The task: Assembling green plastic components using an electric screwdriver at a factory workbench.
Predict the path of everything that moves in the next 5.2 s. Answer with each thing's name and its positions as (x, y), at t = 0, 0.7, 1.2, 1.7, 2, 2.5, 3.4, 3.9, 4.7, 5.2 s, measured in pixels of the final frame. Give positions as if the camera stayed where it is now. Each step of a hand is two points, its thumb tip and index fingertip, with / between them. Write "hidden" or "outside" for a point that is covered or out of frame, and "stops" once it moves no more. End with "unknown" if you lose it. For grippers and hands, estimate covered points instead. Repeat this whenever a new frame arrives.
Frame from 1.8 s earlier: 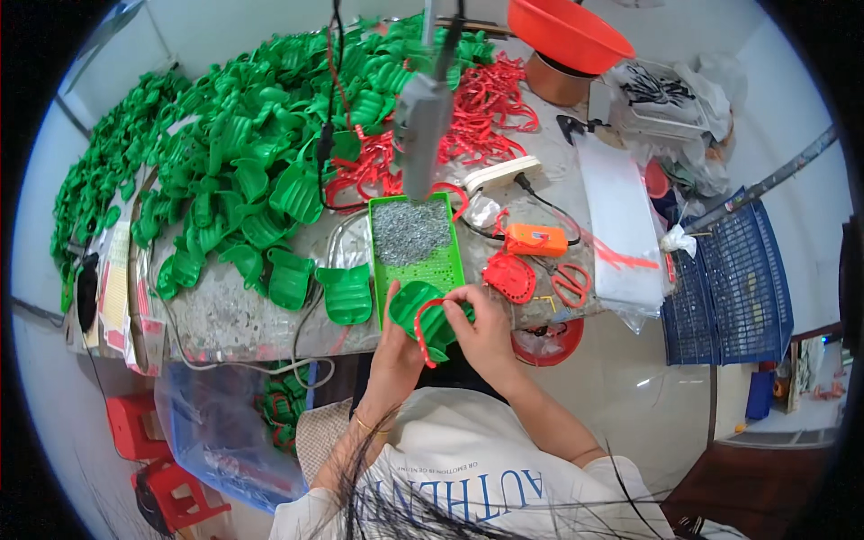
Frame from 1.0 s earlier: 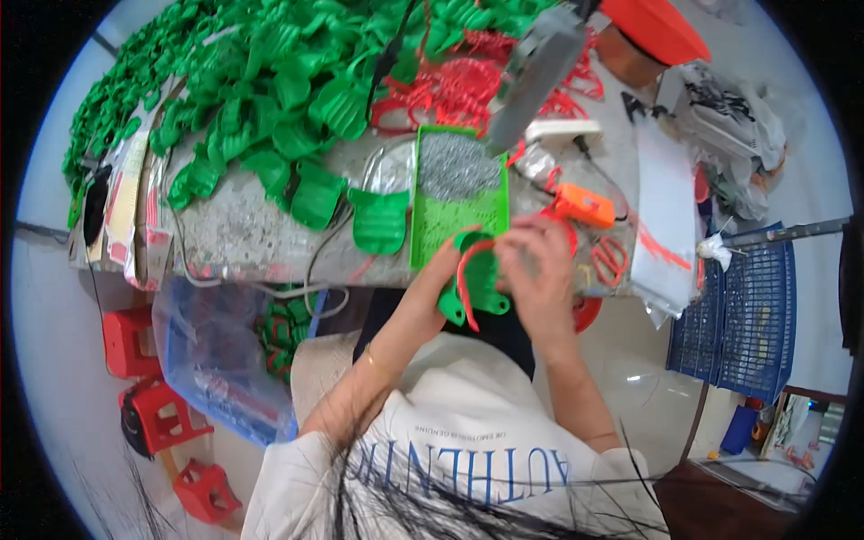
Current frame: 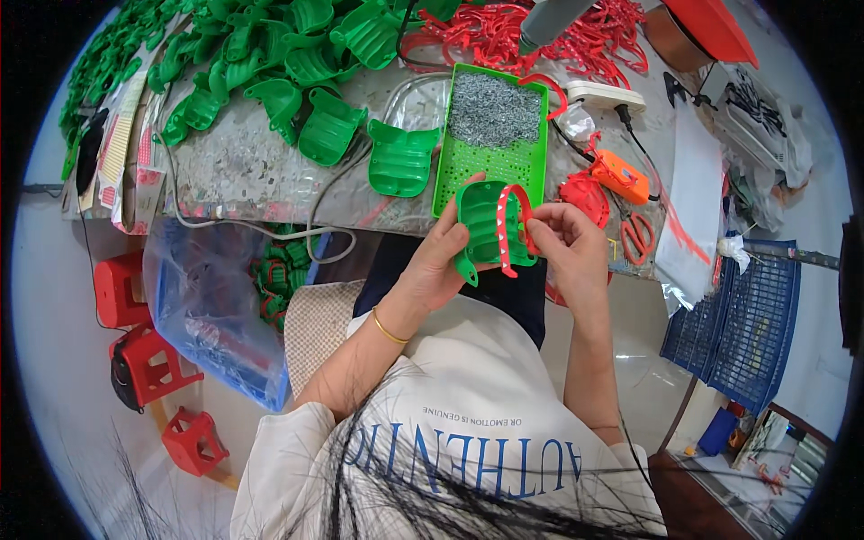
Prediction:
grey electric screwdriver: (553, 19) (553, 19) (553, 19) (553, 19) (615, 29) (638, 146) (539, 149) stops
green plastic shell: (490, 227) (496, 230) (496, 237) (475, 264) (492, 275) (477, 276) (456, 272) stops
red U-shaped plastic strip: (512, 212) (503, 210) (504, 212) (477, 235) (496, 249) (481, 251) (457, 244) stops
left hand: (463, 224)/(481, 179) (488, 251)/(487, 183) (505, 260)/(491, 186) (450, 253)/(487, 217) (469, 263)/(505, 227) (450, 261)/(501, 260) (427, 258)/(481, 254) stops
right hand: (533, 222)/(532, 216) (526, 224)/(528, 219) (525, 229)/(529, 226) (566, 206)/(578, 184) (606, 52)/(597, 6) (560, 146)/(561, 120) (474, 146)/(482, 136) stops

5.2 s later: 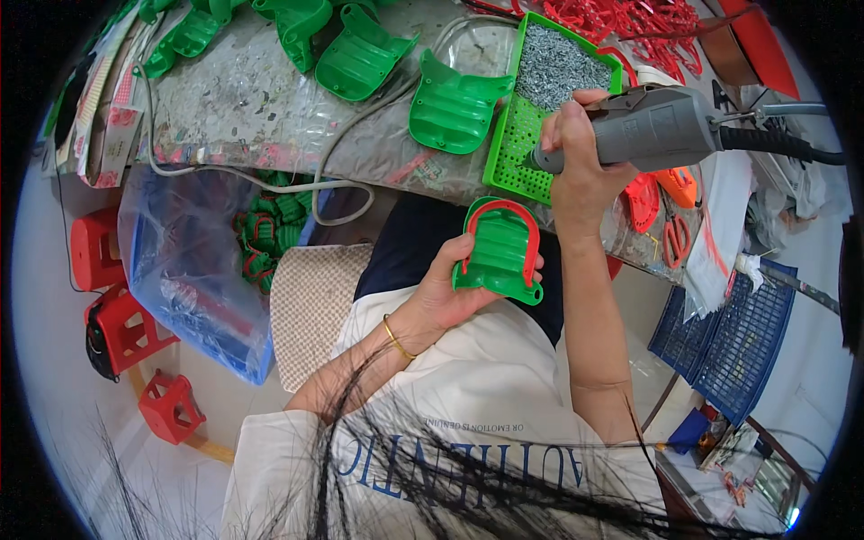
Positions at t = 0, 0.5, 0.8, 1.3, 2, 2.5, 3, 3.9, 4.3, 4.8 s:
grey electric screwdriver: (632, 132) (631, 132) (668, 150) (658, 176) (712, 202) (626, 118) (622, 121) (668, 267) (671, 286) (663, 146)
red U-shaped plastic strip: (503, 218) (501, 216) (501, 216) (504, 220) (502, 230) (502, 221) (500, 218) (500, 225) (504, 224) (504, 236)
right hand: (564, 106)/(574, 94) (568, 102)/(575, 92) (606, 110)/(613, 93) (581, 145)/(589, 127) (640, 151)/(648, 117) (557, 95)/(564, 83) (555, 97)/(561, 87) (599, 243)/(605, 218) (603, 258)/(611, 235) (594, 125)/(607, 107)

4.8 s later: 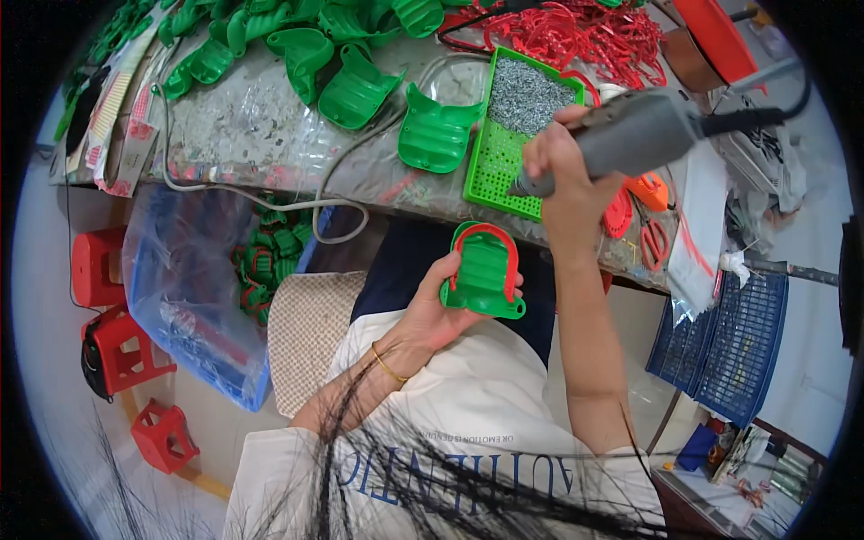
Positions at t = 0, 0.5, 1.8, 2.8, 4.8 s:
grey electric screwdriver: (616, 140) (580, 127) (555, 219) (720, 118) (712, 39)
green plastic shell: (483, 271) (480, 265) (474, 278) (257, 281) hidden
red U-shaped plastic strip: (486, 243) (482, 236) (461, 236) (253, 261) hidden
green plastic shell: (437, 131) (437, 131) (437, 131) (437, 131) (512, 234)
red U-shaped plastic strip: (587, 84) (587, 84) (587, 84) (587, 84) (531, 266)
left hand: (456, 248)/(508, 252) (449, 241)/(501, 244) (447, 237)/(490, 234) (258, 274)/(256, 260) (523, 194)/(525, 177)
right hand: (550, 128)/(560, 112) (522, 120)/(533, 111) (484, 206)/(490, 182) (679, 99)/(668, 67) (527, 251)/(519, 249)

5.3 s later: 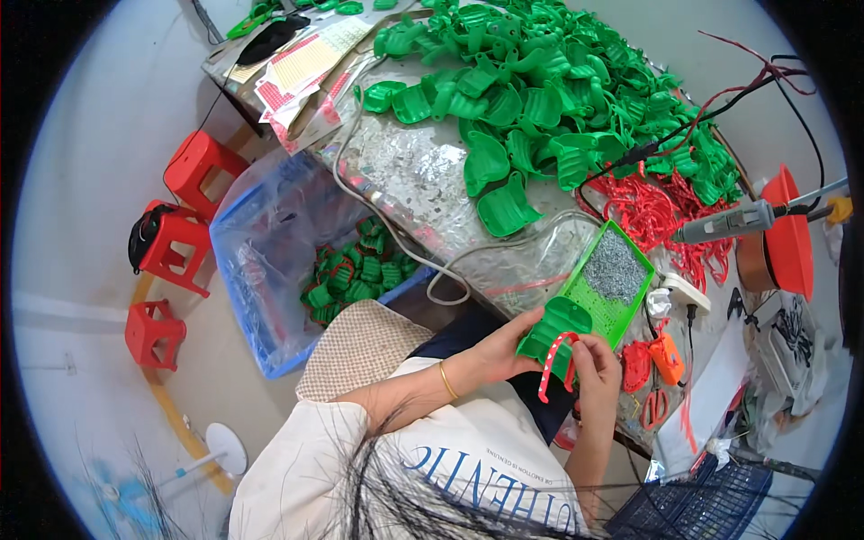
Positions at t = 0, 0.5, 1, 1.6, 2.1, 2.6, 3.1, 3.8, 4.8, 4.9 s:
grey electric screwdriver: (725, 223) (725, 223) (725, 223) (725, 223) (725, 223) (725, 223) (725, 223) (715, 320) (631, 306) (631, 307)
green plastic shell: (555, 335) (560, 342) (569, 347) (569, 346) (569, 349) (566, 352) (547, 356) (540, 377) (529, 367) (530, 367)
red U-shaped plastic strip: (558, 354) (572, 321) (585, 330) (586, 336) (583, 334) (580, 335) (566, 333) (560, 357) (546, 344) (546, 343)
left hand: (539, 310)/(564, 317) (558, 313)/(578, 321) (564, 325)/(580, 322) (569, 342)/(577, 307) (574, 366)/(578, 308) (570, 368)/(577, 314) (545, 337)/(571, 324) (537, 355)/(564, 367) (521, 343)/(552, 363) unknown
right hand: (579, 344)/(575, 342) (594, 331)/(601, 327) (597, 356)/(602, 348) (593, 352)/(594, 348) (589, 351)/(593, 349) (585, 355)/(592, 347) (578, 362)/(584, 338) (697, 362)/(685, 315) (594, 284)/(602, 278) (593, 284)/(601, 278)

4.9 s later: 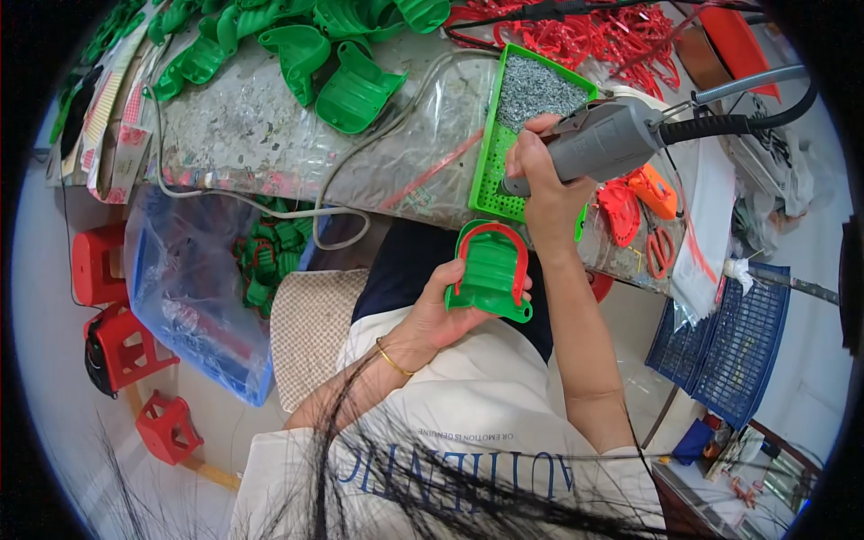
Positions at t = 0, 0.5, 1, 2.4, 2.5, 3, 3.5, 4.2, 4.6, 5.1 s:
grey electric screwdriver: (591, 147) (626, 160) (632, 187) (587, 134) (585, 134) (594, 142) (623, 260) (620, 304) (656, 188) (605, 175)
green plastic shell: (490, 272) (488, 268) (487, 271) (480, 264) (479, 263) (476, 264) (472, 265) (474, 274) (479, 270) (476, 265)
red U-shaped plastic strip: (494, 240) (493, 237) (491, 240) (483, 236) (483, 235) (478, 233) (473, 232) (476, 240) stops
right hand: (522, 136)/(529, 124) (554, 135)/(562, 118) (555, 164)/(555, 147) (521, 123)/(526, 110) (521, 124)/(525, 112) (532, 125)/(537, 110) (568, 228)/(566, 209) (564, 273)/(575, 250) (584, 161)/(591, 144) (534, 159)/(544, 145)

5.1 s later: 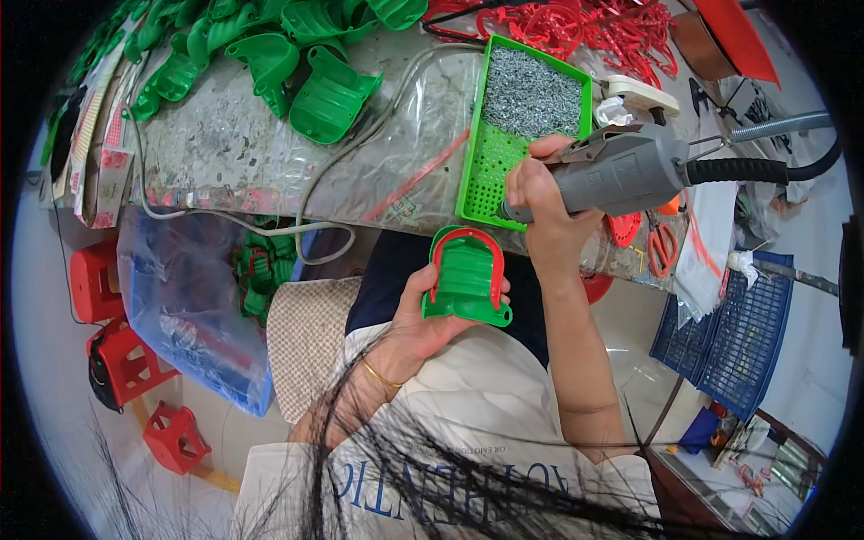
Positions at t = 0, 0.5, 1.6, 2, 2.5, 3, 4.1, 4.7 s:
grey electric screwdriver: (602, 178) (600, 184) (589, 249) (609, 260) (726, 133) (709, 99) (694, 49) (694, 49)
green plastic shell: (466, 277) (465, 277) (457, 298) (466, 309) (264, 305) (218, 329) hidden hidden
red U-shaped plastic strip: (468, 247) (467, 248) (450, 243) (459, 249) (265, 277) hidden hidden hidden
green plastic shell: (332, 97) (332, 97) (332, 97) (332, 97) (332, 97) (332, 97) (487, 251) (466, 242)
left hand: (428, 260)/(489, 256) (426, 259)/(487, 254) (434, 250)/(482, 240) (435, 253)/(479, 242) (242, 294)/(273, 271) (292, 197)/(272, 168) (466, 237)/(504, 217) (413, 218)/(490, 212)
right hand: (523, 162)/(534, 145) (522, 165)/(533, 151) (464, 244)/(473, 220) (461, 285)/(474, 245) (732, 126)/(688, 63) (720, 126)/(693, 57) (539, 255)/(536, 223) (593, 52)/(594, 46)

